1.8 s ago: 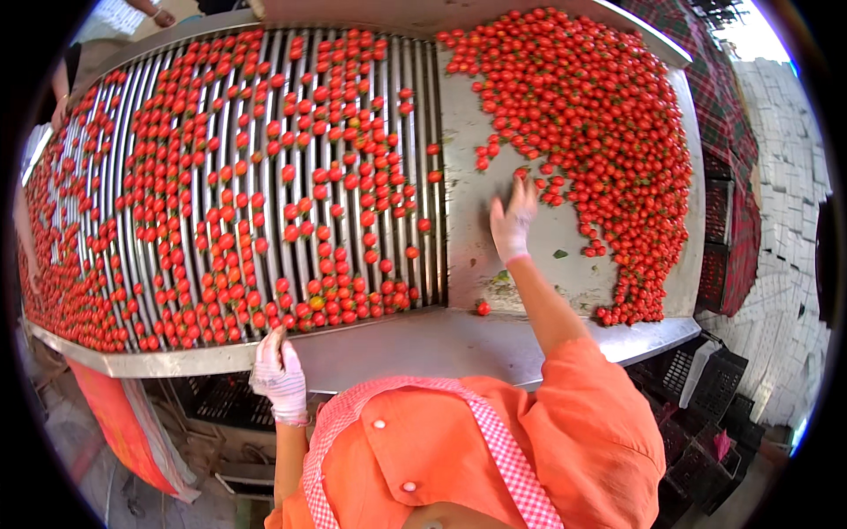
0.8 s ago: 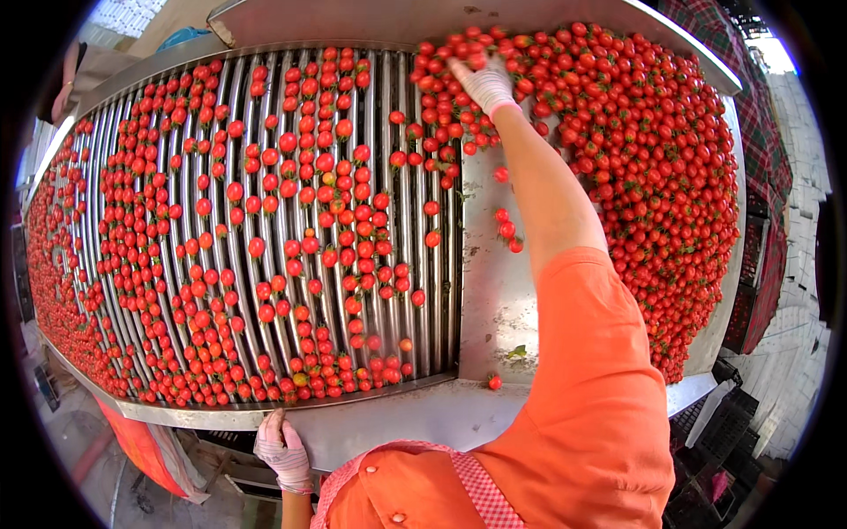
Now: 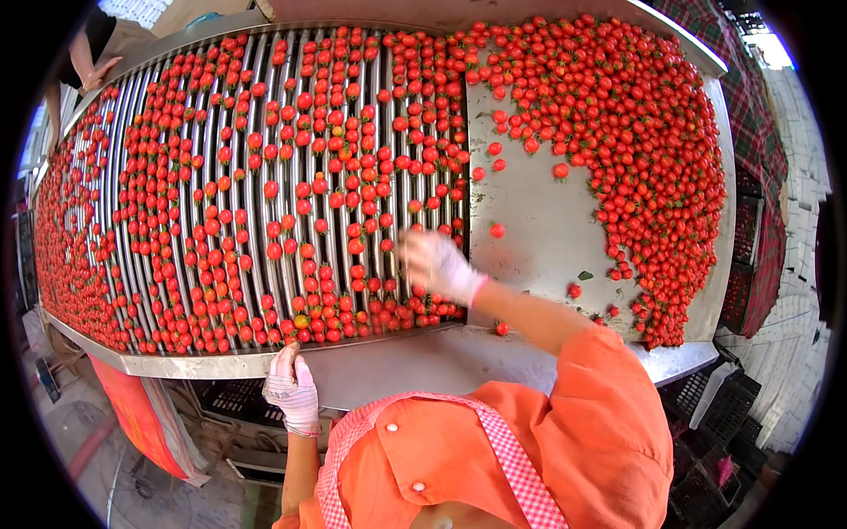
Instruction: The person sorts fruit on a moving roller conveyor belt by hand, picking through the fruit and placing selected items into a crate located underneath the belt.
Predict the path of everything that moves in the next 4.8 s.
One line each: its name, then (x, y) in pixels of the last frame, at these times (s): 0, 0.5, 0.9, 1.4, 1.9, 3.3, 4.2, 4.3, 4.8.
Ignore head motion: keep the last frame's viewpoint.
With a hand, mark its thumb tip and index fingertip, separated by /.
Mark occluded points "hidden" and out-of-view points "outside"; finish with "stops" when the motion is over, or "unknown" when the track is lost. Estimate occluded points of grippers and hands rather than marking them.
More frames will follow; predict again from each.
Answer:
red cherry tomato with stem: hidden (420, 120) (425, 177) (400, 259) hidden (348, 328) (343, 371) (344, 370) (356, 363)
left hand: (296, 360)/(294, 347) (307, 357)/(305, 344) (321, 329)/(319, 312) (368, 295)/(365, 271) (331, 355)/(327, 339) (331, 319)/(343, 305) (320, 372)/(332, 356) (321, 372)/(332, 357) (334, 362)/(345, 348)
right hand: (413, 269)/(401, 250) (425, 129)/(431, 115) (442, 170)/(418, 158) (413, 255)/(396, 238) (418, 98)/(424, 91) (434, 301)/(412, 282) (473, 144)/(479, 114) (469, 193)/(475, 161) (480, 314)/(472, 285)

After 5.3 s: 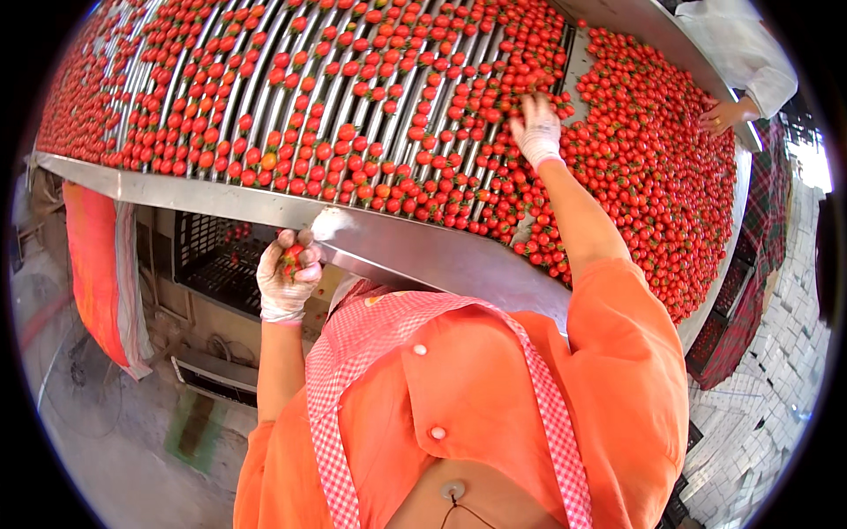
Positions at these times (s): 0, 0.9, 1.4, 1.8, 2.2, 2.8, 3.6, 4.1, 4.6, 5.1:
handful of red cherry tomatoes: hidden hidden hidden hidden hidden hidden hidden hidden (525, 72) (431, 149)
left hand: (275, 243)/(287, 237) (236, 222)/(215, 223) (352, 212)/(346, 182) (350, 220)/(345, 192) (353, 226)/(350, 201) (362, 230)/(361, 205) (373, 233)/(374, 211) (383, 232)/(383, 212) (445, 156)/(446, 148) (425, 133)/(433, 124)
right hand: (516, 121)/(527, 97) (389, 223)/(402, 188) (485, 142)/(504, 117) (522, 63)/(531, 45) (504, 20)/(514, 11) (528, 9)/outside (560, 45)/(560, 39) (544, 56)/(551, 56) (521, 82)/(523, 75) (478, 58)/(484, 39)

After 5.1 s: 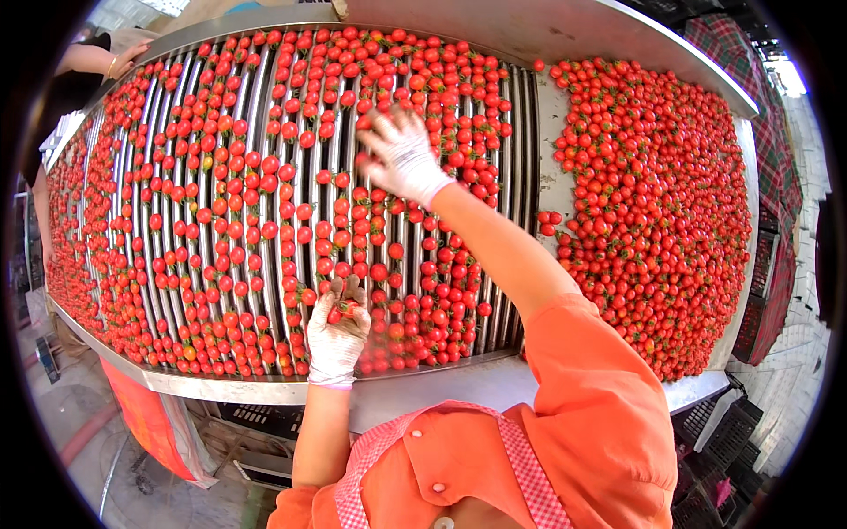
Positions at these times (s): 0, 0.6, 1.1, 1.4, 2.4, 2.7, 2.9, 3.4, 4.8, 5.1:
handful of red cherry tomatoes: (339, 312) hidden hidden hidden (303, 389) (300, 427) (314, 423) hidden hidden hidden
red cherry tomato: hidden hidden hidden hidden hidden hidden hidden hidden (387, 307) (336, 380)
left hand: (328, 295)/(335, 278) (343, 269)/(336, 251) (440, 254)/(416, 217) (482, 293)/(479, 271) (280, 379)/(285, 373) (280, 422)/(280, 413) (294, 416)/(296, 407) (324, 358)/(300, 348) (380, 307)/(381, 288) (325, 382)/(328, 368)
right hand: (372, 161)/(368, 132) (459, 86)/(464, 68) (497, 100)/(499, 78) (442, 106)/(450, 90) (376, 360)/(358, 343) (460, 288)/(453, 266) (507, 230)/(509, 209) (449, 160)/(447, 134) (486, 214)/(488, 198) (443, 305)/(435, 278)

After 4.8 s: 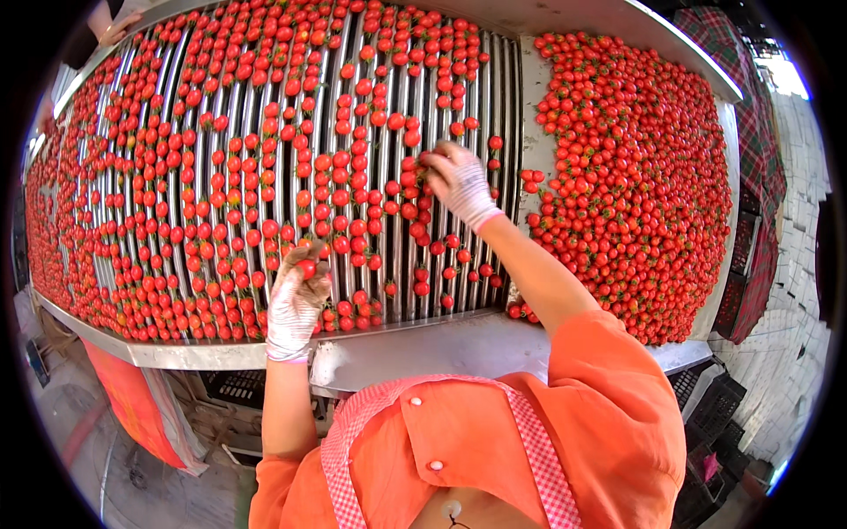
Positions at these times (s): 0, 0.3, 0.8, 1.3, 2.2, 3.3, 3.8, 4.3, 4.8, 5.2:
red cherry tomato: (307, 268) (263, 354) (256, 395) hidden hidden hidden hidden hidden hidden hidden
orange-red cherry tomato: hidden hidden hidden hidden hidden (470, 211) (443, 228) (444, 235) (306, 355) (297, 388)
left hand: (298, 269)/(302, 247) (251, 356)/(255, 340) (242, 390)/(247, 387) (307, 305)/(280, 280) (354, 298)/(338, 272) (439, 215)/(450, 211) (422, 207)/(443, 206) (429, 214)/(446, 213) (281, 342)/(292, 343) (279, 380)/(282, 370)
right hand: (432, 171)/(435, 154) (382, 273)/(371, 241) (462, 296)/(453, 275) (524, 272)/(549, 236) (475, 164)/(502, 137) (479, 216)/(478, 193) (490, 243)/(506, 217) (505, 194)/(514, 175) (521, 149)/(522, 149) (483, 115)/(492, 99)

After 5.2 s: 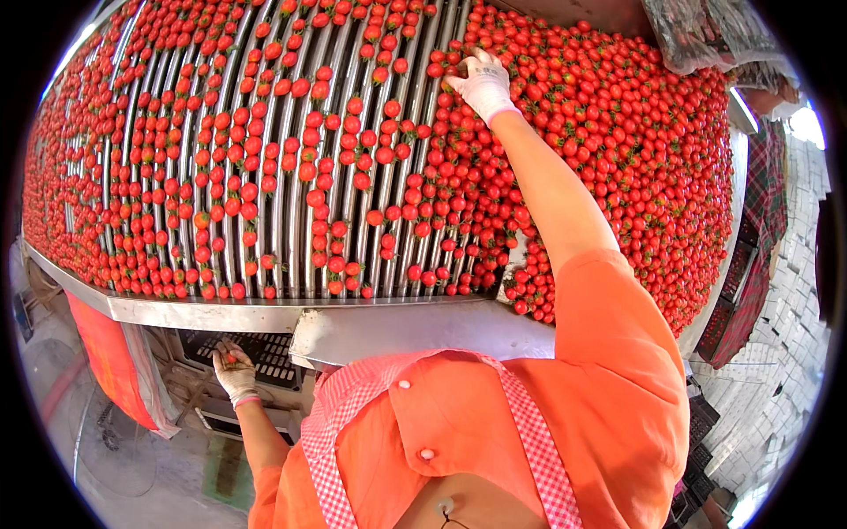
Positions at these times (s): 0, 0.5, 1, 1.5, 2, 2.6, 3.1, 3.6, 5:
left hand: (212, 349)/(216, 340) (218, 276)/(207, 261) (369, 215)/(372, 203) (396, 207)/(394, 193) (429, 149)/(433, 104) (437, 293)/(462, 272) (450, 198)/(467, 175) (439, 159)/(462, 130) (434, 163)/(464, 155)
right hand: (449, 75)/(464, 60) (415, 121)/(426, 115) (437, 157)/(442, 131) (523, 115)/(522, 101) (474, 68)/(484, 45) (488, 299)/(483, 277) (477, 199)/(482, 164) (517, 78)/(526, 57) (482, 162)/(472, 141)

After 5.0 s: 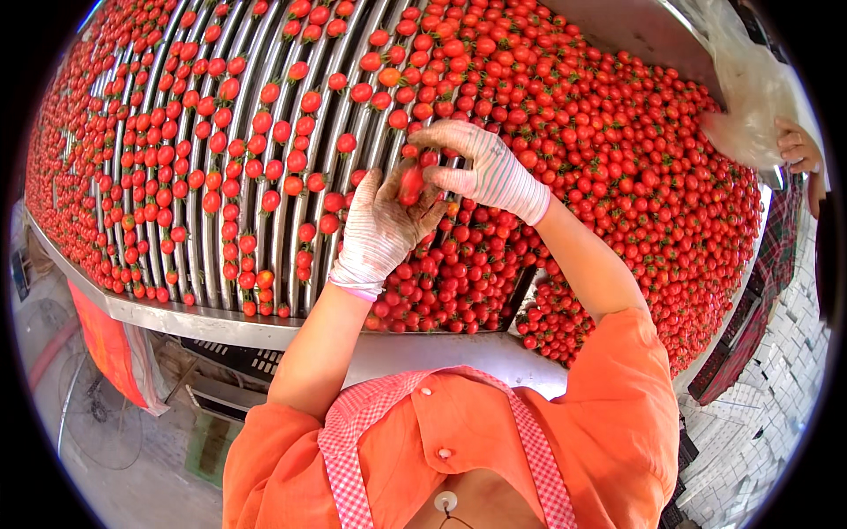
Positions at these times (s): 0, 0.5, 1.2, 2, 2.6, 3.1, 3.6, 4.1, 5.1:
handful of red cherry tomatoes: (412, 185) (401, 231) (386, 237) (371, 243) (416, 254) (434, 278) (389, 294) (375, 305) (349, 324)
left hand: (375, 170)/(418, 160) (410, 206)/(424, 190) (427, 319)/(435, 299) (376, 240)/(369, 211) (422, 236)/(422, 215) (427, 245)/(445, 253) (395, 269)/(400, 258) (370, 317)/(359, 299) (343, 306)/(340, 289)
right hand: (431, 174)/(423, 144) (514, 40)/(532, 22) (492, 298)/(500, 275) (414, 247)/(415, 215) (500, 206)/(512, 195) (468, 251)/(483, 222) (548, 172)/(559, 150) (411, 326)/(408, 315) (410, 295)/(405, 282)

